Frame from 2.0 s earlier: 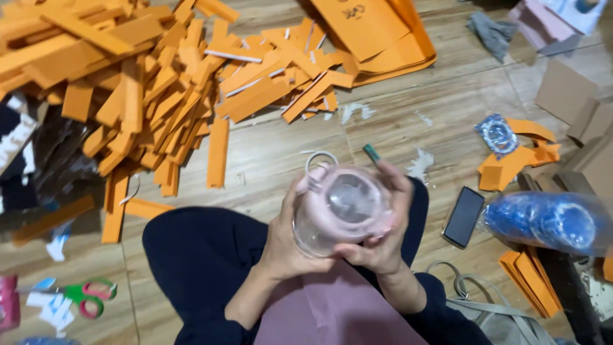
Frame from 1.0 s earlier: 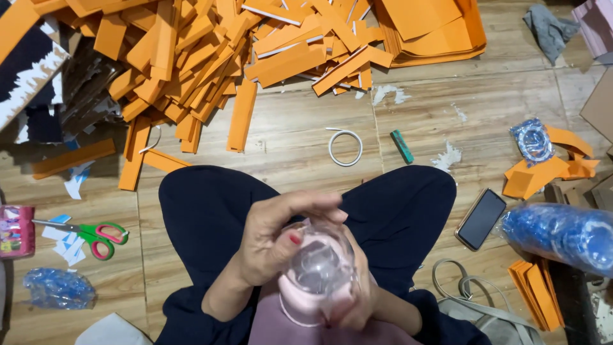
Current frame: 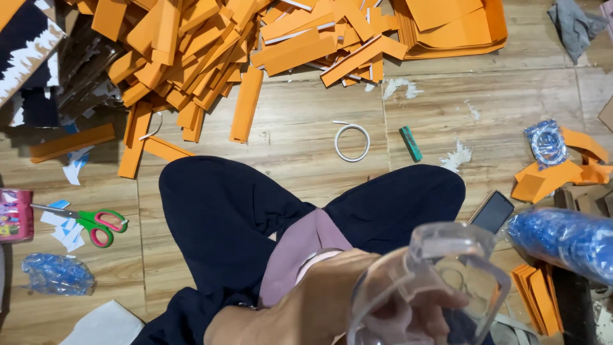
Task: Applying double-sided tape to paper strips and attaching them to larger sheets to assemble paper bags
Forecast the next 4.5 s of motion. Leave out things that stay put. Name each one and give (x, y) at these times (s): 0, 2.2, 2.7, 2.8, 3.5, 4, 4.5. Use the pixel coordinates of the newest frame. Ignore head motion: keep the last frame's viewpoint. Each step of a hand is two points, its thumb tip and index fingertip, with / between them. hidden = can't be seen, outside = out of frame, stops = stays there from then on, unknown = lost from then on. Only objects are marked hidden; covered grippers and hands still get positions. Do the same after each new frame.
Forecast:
clear water bottle with pink lid: (402, 302) (344, 255) (342, 235) (337, 238) (329, 252) (352, 215) (520, 152)
left hand: (423, 338)/(456, 293) (447, 326)/(467, 315) (440, 302)/(487, 281) (410, 291)/(438, 261) (291, 269)/(348, 240) (342, 212)/(365, 181) (257, 145)/(247, 128)

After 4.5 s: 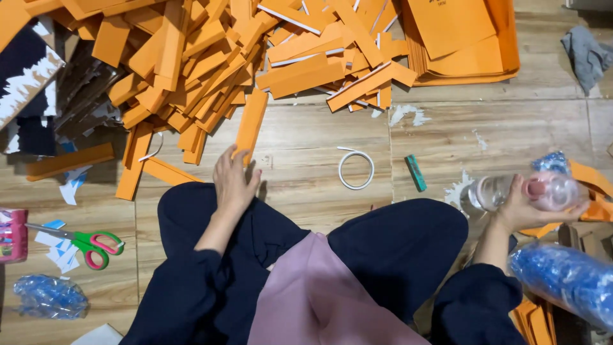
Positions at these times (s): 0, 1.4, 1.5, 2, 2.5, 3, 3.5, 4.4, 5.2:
clear water bottle with pink lid: (527, 193) (504, 211) stops
white double-sided tape roll: (356, 170) (356, 170) (356, 170) (356, 170) (356, 170) (356, 170) (354, 169) (326, 190) (329, 183)
folded orange paper strip: hidden (300, 152) (302, 153) (293, 170) (284, 173) (288, 174) (301, 155) (312, 160) (304, 156)
folded orange paper strip: hidden hidden hidden (302, 154) (231, 122) stops
folded orange paper strip: hidden (330, 79) (330, 79) (330, 79) (330, 79) (312, 47) (305, 52) hidden hidden
left hand: (258, 170)/(249, 151) (274, 167)/(271, 167) (275, 168)/(272, 163) (276, 161)/(268, 162) (224, 143)/(197, 131) (281, 185)/(275, 180) (293, 172)/(288, 164) (291, 171)/(290, 170) (314, 163)/(310, 162)
right hand: (520, 167)/(588, 201) (321, 164)/(318, 151) (315, 169)/(310, 156) (320, 164)/(318, 156) (321, 134)/(329, 125) (314, 71)/(318, 68) (359, 160)/(363, 154) (319, 177)/(320, 171) (329, 160)/(330, 157)

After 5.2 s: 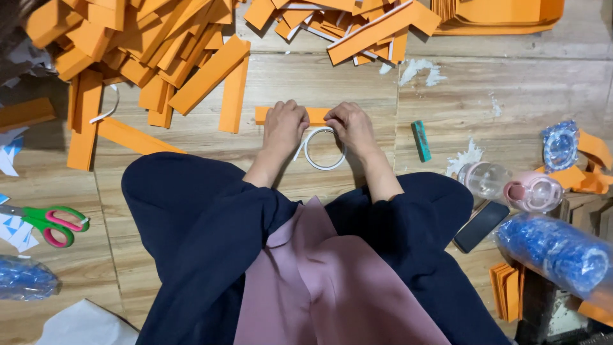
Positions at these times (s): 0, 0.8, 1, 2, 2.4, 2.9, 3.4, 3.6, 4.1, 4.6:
white double-sided tape roll: (325, 149) (325, 149) (325, 149) (325, 149) (325, 149) (322, 154) (309, 175) (302, 168) (302, 157) (301, 154)
folded orange paper strip: (297, 116) (295, 117) (294, 118) (297, 116) (296, 117) (308, 118) stops
left hand: (308, 125)/(303, 124) (310, 124)/(302, 125) (308, 125)/(302, 122) (306, 124)/(297, 115) (261, 127)/(253, 125) (276, 136)/(268, 129) (277, 130)/(274, 130) (277, 128)/(275, 129) (271, 127)/(274, 129) (268, 128)/(275, 128)
right hand: (326, 122)/(327, 120) (323, 125)/(328, 122) (323, 123)/(329, 122) (332, 123)/(339, 121) (332, 124)/(340, 121) (327, 145)/(324, 134) (306, 155)/(303, 153) (311, 155)/(302, 151) (287, 140)/(287, 137) (287, 133)/(289, 132)

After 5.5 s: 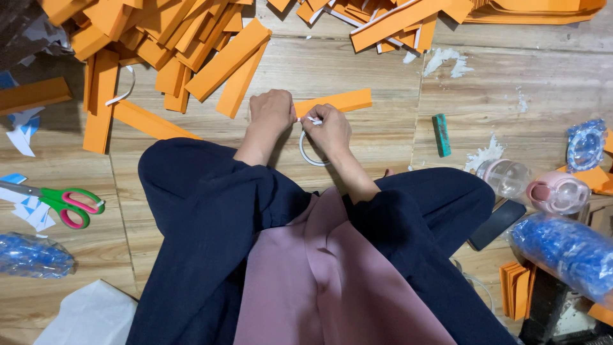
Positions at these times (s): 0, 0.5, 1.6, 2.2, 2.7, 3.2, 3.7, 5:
white double-sided tape roll: (318, 144) (345, 132) (385, 130) (383, 131) (382, 131) (380, 129) (380, 129) (395, 128)
folded orange paper strip: (329, 103) (329, 102) (328, 103) (327, 102) (327, 102) (327, 102) (327, 102) (319, 110)
left hand: (290, 110)/(289, 115) (282, 110)/(286, 107) (279, 109)/(283, 104) (278, 110)/(282, 104) (278, 110)/(282, 104) (276, 109)/(281, 103) (276, 108)/(281, 104) (361, 155)/(357, 115)
right hand: (304, 120)/(309, 120) (319, 117)/(326, 116) (370, 107)/(375, 104) (372, 104)/(374, 101) (371, 103)/(374, 100) (372, 101)/(374, 99) (372, 102)/(375, 101) (363, 110)/(363, 112)

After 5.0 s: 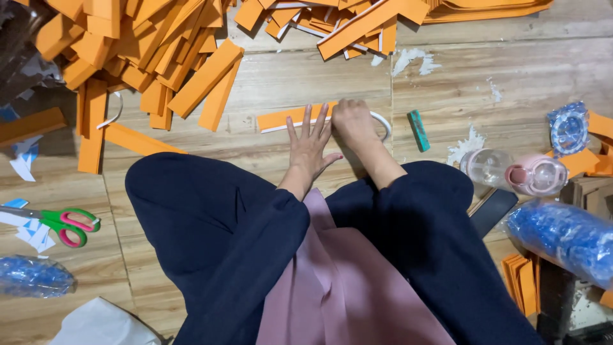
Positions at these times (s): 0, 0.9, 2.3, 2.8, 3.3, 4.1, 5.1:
white double-sided tape roll: (374, 127) (370, 138) (337, 156) (340, 152) (327, 156) (308, 164) (308, 163)
folded orange paper strip: (206, 78) (206, 78) (208, 77) (225, 98) stops
folded orange paper strip: (219, 95) (219, 95) (225, 83) (306, 118) (302, 118) (313, 122) (316, 121)
left hand: (342, 156)/(334, 118) (340, 156)/(334, 116) (236, 96)/(224, 90) (293, 124)/(295, 110) (276, 138)/(277, 133) (282, 141)/(282, 139) (281, 140)/(284, 134)
right hand: (340, 113)/(340, 115) (338, 114)/(343, 113) (319, 145)/(315, 133) (322, 131)/(324, 131) (311, 136)/(315, 136) (287, 148)/(291, 147) (289, 148)/(294, 147)

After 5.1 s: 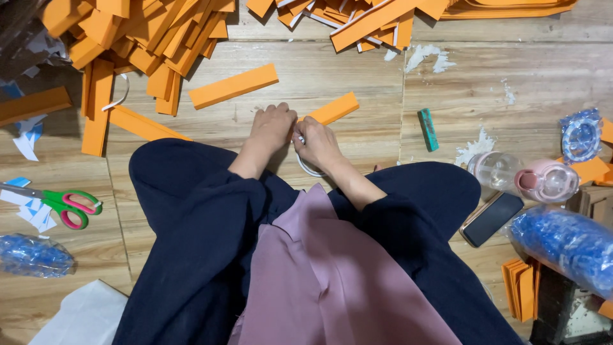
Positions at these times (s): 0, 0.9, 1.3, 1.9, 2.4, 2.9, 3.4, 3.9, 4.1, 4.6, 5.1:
white double-sided tape roll: (314, 157) (384, 117) (384, 119) (383, 122) (383, 120) (361, 137) (362, 141) (377, 145) (362, 171) (357, 153) (346, 150)
folded orange paper strip: (234, 86) (234, 86) (234, 86) (234, 86) (234, 86) (234, 86) (234, 86) (234, 86) (234, 86) (234, 86) (307, 108)
folded orange paper strip: (324, 114) (320, 117) (321, 116) (321, 117) (321, 116) (301, 116) (298, 123) (293, 122) (290, 122) outside outside
left hand: (288, 132)/(291, 126) (285, 124)/(292, 118) (284, 123)/(289, 118) (284, 122)/(289, 118) (283, 123)/(288, 118) (334, 159)/(318, 119) (349, 161)/(339, 119) (307, 145)/(305, 122) (296, 131)/(290, 129) (282, 40)/(274, 7) (301, 121)/(295, 118)
right hand: (295, 141)/(300, 140) (358, 109)/(363, 106) (362, 106)/(365, 102) (362, 105)/(363, 101) (360, 103)/(363, 102) (346, 113)/(351, 113) (340, 120)/(345, 121) (367, 102)/(386, 88) (336, 137)/(352, 113) (329, 128)/(337, 106) (327, 135)/(331, 130)

